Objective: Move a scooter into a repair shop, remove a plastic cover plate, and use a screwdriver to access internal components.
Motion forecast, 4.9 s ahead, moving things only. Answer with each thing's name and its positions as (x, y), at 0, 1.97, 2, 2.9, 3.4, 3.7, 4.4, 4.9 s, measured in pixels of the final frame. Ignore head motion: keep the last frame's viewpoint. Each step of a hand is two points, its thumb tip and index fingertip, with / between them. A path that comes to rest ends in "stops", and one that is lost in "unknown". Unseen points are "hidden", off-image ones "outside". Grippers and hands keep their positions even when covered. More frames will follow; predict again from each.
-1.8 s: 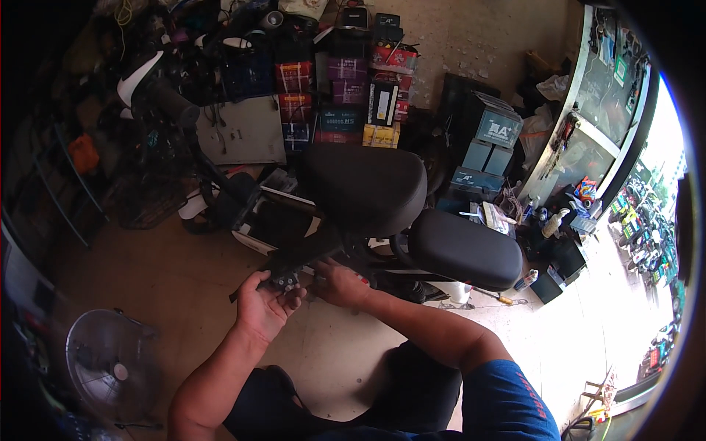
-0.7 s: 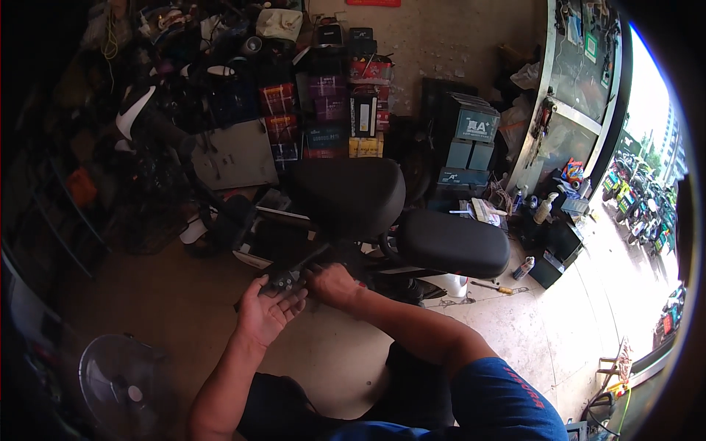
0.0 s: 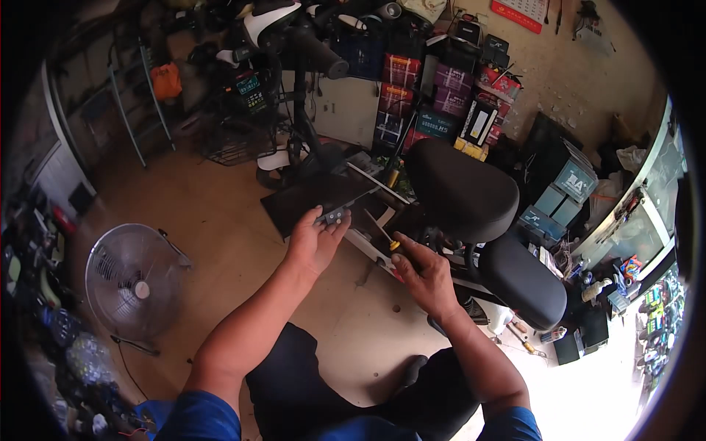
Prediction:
black plastic cover plate: (312, 202) (320, 215) (316, 215) (324, 228) (323, 231) (326, 235) stops
left hand: (320, 208)/(334, 210) (325, 219)/(323, 219) (324, 219)/(321, 220) (336, 228)/(348, 230) (332, 229)/(348, 230) (337, 232)/(351, 232) stops
right hand: (399, 259)/(401, 235) (361, 257)/(360, 254) (357, 262)/(359, 258) (389, 248)/(395, 227) (396, 254)/(395, 227) (398, 253)/(396, 228) (399, 247)/(399, 226) (404, 248)/(404, 225)

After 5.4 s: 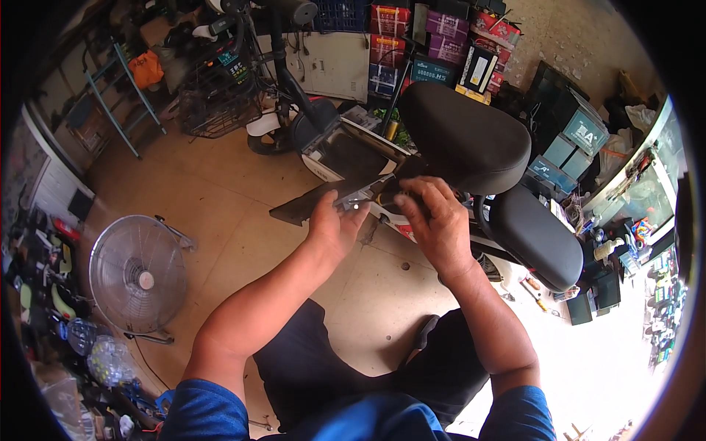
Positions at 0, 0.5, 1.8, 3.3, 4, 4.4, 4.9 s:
black plastic cover plate: (324, 196) (323, 198) (322, 199) (322, 187) (315, 182) (314, 182) (314, 188)
right hand: (406, 207)/(408, 180) (403, 204)/(405, 177) (406, 203)/(406, 179) (413, 201)/(411, 186) (396, 213)/(398, 192) (392, 218)/(402, 204) (395, 219)/(389, 198)

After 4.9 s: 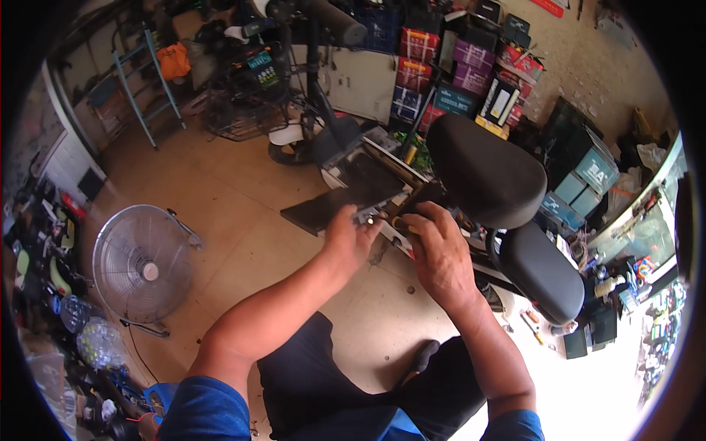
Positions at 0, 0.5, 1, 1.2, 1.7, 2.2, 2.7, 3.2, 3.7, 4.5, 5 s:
black plastic cover plate: (336, 204) (331, 212) (335, 213) (334, 214) (340, 212) (347, 211) (343, 211) (344, 213) (343, 212) (354, 202) (376, 208)
yellow and black screwdriver: (403, 224) (399, 222) (409, 225) (409, 223) (403, 219) (404, 223) (400, 221) (408, 217) (410, 223) (414, 223) (417, 277)
right hand: (415, 244)/(412, 223) (420, 235)/(418, 216) (419, 235)/(424, 209) (421, 233)/(424, 210) (420, 232)/(421, 205) (410, 237)/(413, 213) (412, 235)/(415, 208) (423, 223)/(423, 204) (425, 231)/(426, 212) (441, 228)/(444, 210) (397, 223)/(394, 217)

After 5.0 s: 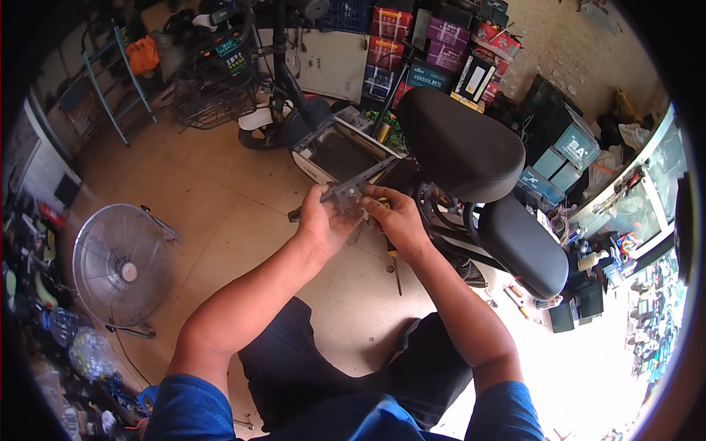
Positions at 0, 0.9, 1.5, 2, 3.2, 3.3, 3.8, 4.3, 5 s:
black plastic cover plate: (346, 187) (357, 199) (358, 190) (357, 190) (311, 181) (298, 177) (291, 176) (297, 179) (312, 195)
yellow and black screwdriver: (393, 256) (400, 250) (399, 252) (394, 207) (419, 295) (439, 297) (391, 279) (394, 277) (403, 270)
left hand: (323, 187)/(349, 191) (337, 193)/(366, 202) (331, 189)/(359, 193) (332, 190)/(357, 191) (313, 173)/(326, 183) (302, 169)/(315, 180) (305, 168)/(323, 183) (307, 172)/(322, 190) (326, 208)/(337, 225)
right hand: (369, 202)/(365, 196) (369, 210)/(367, 210) (371, 208)/(369, 210) (376, 205)/(376, 193) (386, 260)/(387, 264) (391, 286)/(399, 287) (357, 276)/(364, 277) (320, 268)/(320, 261) (401, 204)/(375, 221)

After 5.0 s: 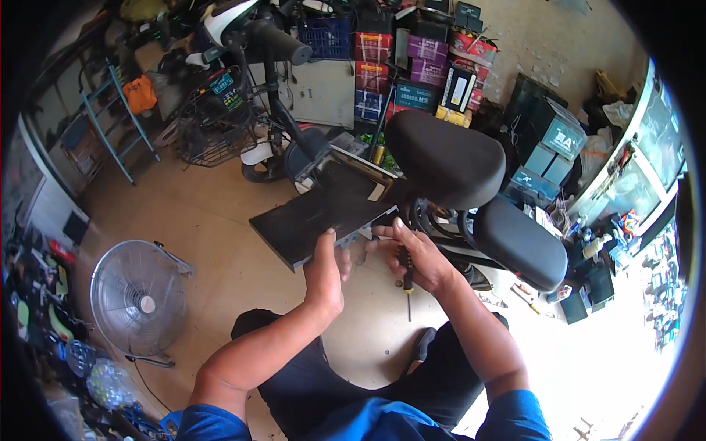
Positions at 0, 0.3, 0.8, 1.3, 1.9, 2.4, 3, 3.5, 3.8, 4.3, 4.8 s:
black plastic cover plate: (318, 220) (331, 216) (359, 207) (352, 204) (360, 185) (349, 181) (346, 183) (344, 200) (350, 232) (349, 299) (355, 306)
yellow and black screwdriver: (407, 280) (396, 284) (412, 273) (416, 259) (417, 248) (432, 238) (428, 245) (399, 234) (415, 237) (447, 245) (490, 255)
left hand: (331, 231)/(343, 245) (346, 241)/(351, 268) (339, 252)/(346, 252) (321, 218)/(323, 225) (339, 200)/(342, 200) (339, 198)/(340, 203) (334, 201)/(338, 204) (325, 228)/(334, 223) (336, 267)/(348, 258) (335, 318)/(337, 317) (342, 333)/(343, 330)
right hand: (398, 220)/(377, 239) (386, 224)/(377, 243) (403, 226)/(403, 230) (403, 214)/(404, 221) (405, 204)/(402, 206) (414, 234)/(414, 228) (407, 240)/(409, 231) (384, 228)/(399, 221) (366, 243)/(380, 238) (398, 276)/(397, 267) (472, 253)/(467, 232)

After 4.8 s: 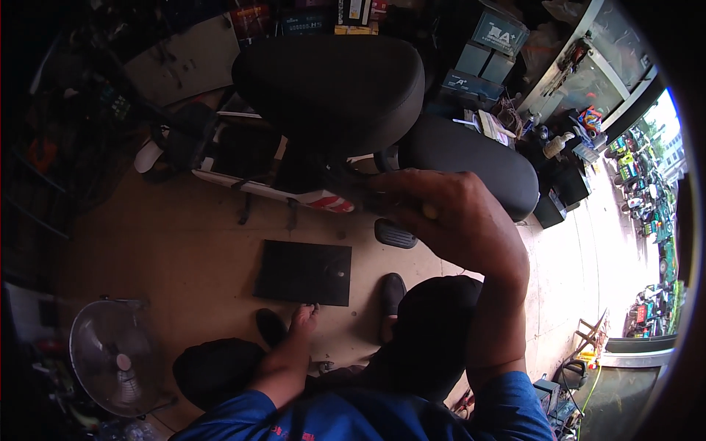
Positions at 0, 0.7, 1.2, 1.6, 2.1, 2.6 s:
yellow and black screwdriver: (425, 211) (494, 255) (484, 240) (475, 236) (488, 213) (496, 204)
left hand: (304, 303)/(304, 300) (250, 232)/(249, 221) (94, 47)/(61, 59) (80, 60)/(65, 56) unknown
right hand: (396, 214)/(380, 185) (532, 210)/(513, 212) (514, 190)/(494, 197) (507, 180)/(485, 194) (511, 156)/(501, 173) (516, 151)/(501, 168)

